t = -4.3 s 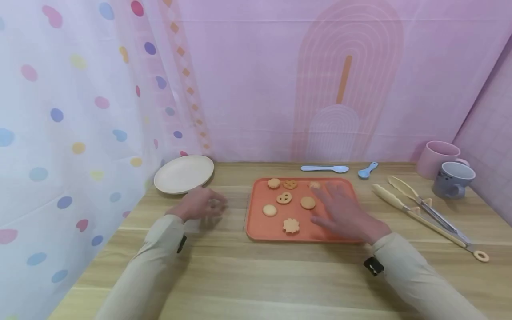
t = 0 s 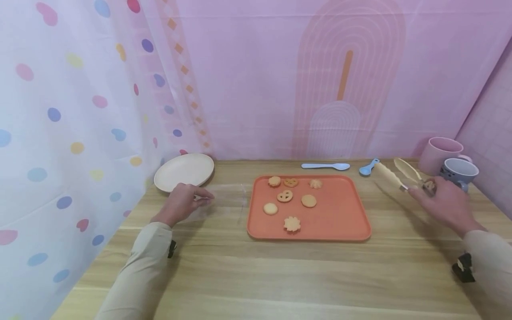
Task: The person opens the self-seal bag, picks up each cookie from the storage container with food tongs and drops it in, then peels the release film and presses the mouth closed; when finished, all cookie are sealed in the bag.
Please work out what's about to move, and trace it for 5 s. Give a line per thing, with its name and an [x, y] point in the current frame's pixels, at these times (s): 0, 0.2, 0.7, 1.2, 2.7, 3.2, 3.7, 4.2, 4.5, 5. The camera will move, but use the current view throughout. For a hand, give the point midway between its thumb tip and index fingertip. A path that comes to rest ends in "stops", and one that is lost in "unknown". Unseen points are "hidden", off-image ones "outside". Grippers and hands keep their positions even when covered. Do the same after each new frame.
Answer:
cream food tongs: [418, 188] [404, 189] [359, 203] [352, 203] [294, 202] [272, 203] [253, 203] [246, 202] [247, 204] [285, 203]
round golden cookie: [309, 201] [309, 201] [309, 201] [309, 201] [253, 204] [234, 205] [217, 204] [213, 204] [209, 207] [209, 207]
right hand: [403, 191] [387, 189] [343, 201] [334, 201] [280, 204] [258, 202] [241, 204] [231, 204] [232, 205] [269, 205]

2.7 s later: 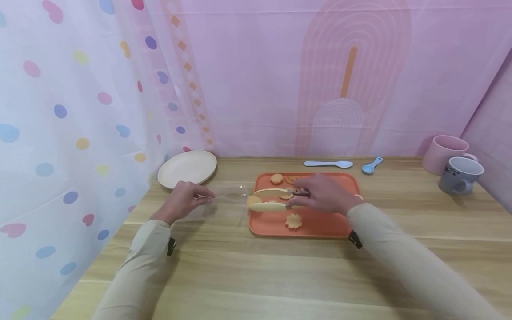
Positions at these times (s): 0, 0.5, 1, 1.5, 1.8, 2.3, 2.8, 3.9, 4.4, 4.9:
cream food tongs: [296, 200] [273, 200] [254, 200] [248, 200] [249, 201] [287, 201] [322, 206] [339, 218] [326, 213] [291, 204]
round golden cookie: [254, 201] [236, 203] [219, 201] [215, 201] [211, 204] stops
flower-shaped cookie: [294, 221] [294, 221] [294, 221] [294, 221] [294, 221] [294, 221] [294, 221] [293, 219] [280, 213] [249, 203]
right hand: [281, 201] [259, 199] [242, 201] [233, 201] [234, 202] [271, 202] [309, 209] [325, 220] [312, 217] [278, 208]

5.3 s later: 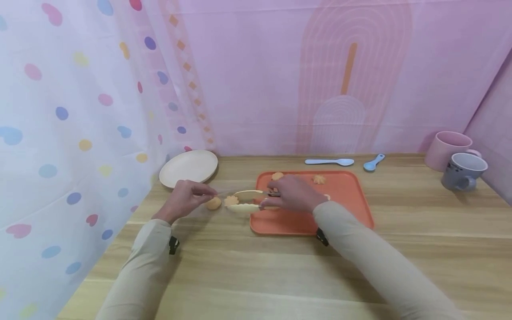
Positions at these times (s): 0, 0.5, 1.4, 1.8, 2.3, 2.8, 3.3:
cream food tongs: [270, 201] [251, 200] [242, 198] [271, 196] [310, 203] stops
flower-shaped cookie: [232, 201] [217, 200] stops
right hand: [256, 204] [239, 201] [229, 199] [258, 200] [296, 206] stops

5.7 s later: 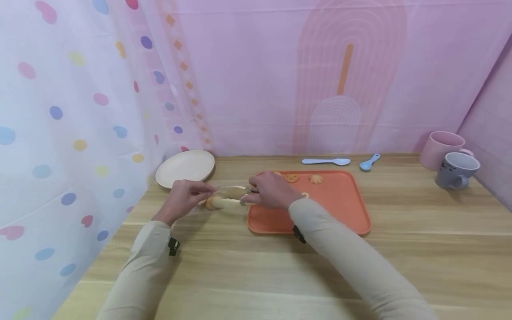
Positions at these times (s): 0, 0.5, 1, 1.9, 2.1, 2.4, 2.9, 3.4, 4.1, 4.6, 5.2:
cream food tongs: [250, 196] [271, 198] [321, 191] [321, 195] [321, 194] [315, 194] [285, 197] [263, 201] [247, 199] [239, 199] [247, 198]
smiley-face cookie: [286, 191] [286, 191] [286, 191] [286, 191] [284, 192] [278, 192] [247, 196] [228, 201] [215, 198] [209, 197] [205, 200]
right hand: [239, 198] [259, 200] [305, 195] [309, 197] [309, 196] [302, 196] [271, 200] [251, 204] [237, 201] [227, 201] [236, 200]

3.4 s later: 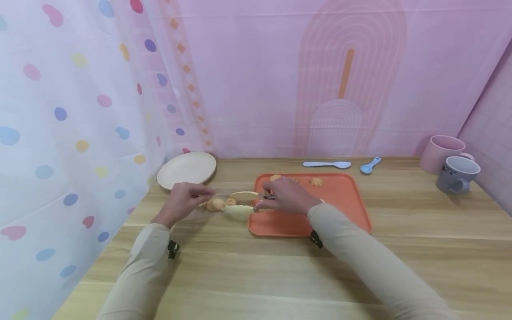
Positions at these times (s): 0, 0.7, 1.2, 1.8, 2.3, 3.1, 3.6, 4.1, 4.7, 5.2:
cream food tongs: [264, 203] [248, 201] [240, 201] [248, 200] [288, 192] [354, 187] [359, 187] [354, 187] [345, 186] [312, 195]
smiley-face cookie: [229, 203] [217, 200] [210, 198] [206, 201] stops
small swirl cookie: [317, 181] [317, 181] [317, 181] [317, 181] [317, 181] [317, 181] [317, 181] [316, 182] [306, 182] [270, 194]
right hand: [252, 205] [238, 202] [228, 203] [237, 201] [273, 195] [341, 187] [346, 189] [341, 186] [332, 186] [298, 195]

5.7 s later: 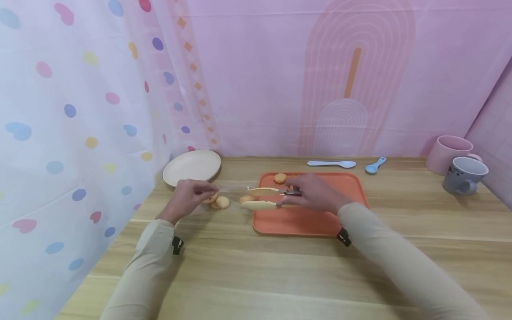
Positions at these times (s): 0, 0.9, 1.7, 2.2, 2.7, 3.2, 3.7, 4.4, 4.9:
cream food tongs: [286, 199] [262, 202] [297, 195] [333, 186] [329, 184] [328, 184] [328, 185] [288, 201] [270, 201]
small swirl cookie: [246, 199] [226, 201] [226, 203] [226, 203] [226, 203] [226, 203] [226, 203] [226, 203] hidden
pretzel-shaped cookie: [296, 179] [296, 179] [296, 179] [296, 179] [296, 179] [292, 180] [287, 182] [245, 200] [228, 199]
right hand: [273, 199] [248, 202] [281, 197] [317, 185] [316, 185] [316, 185] [315, 188] [276, 204] [259, 202]

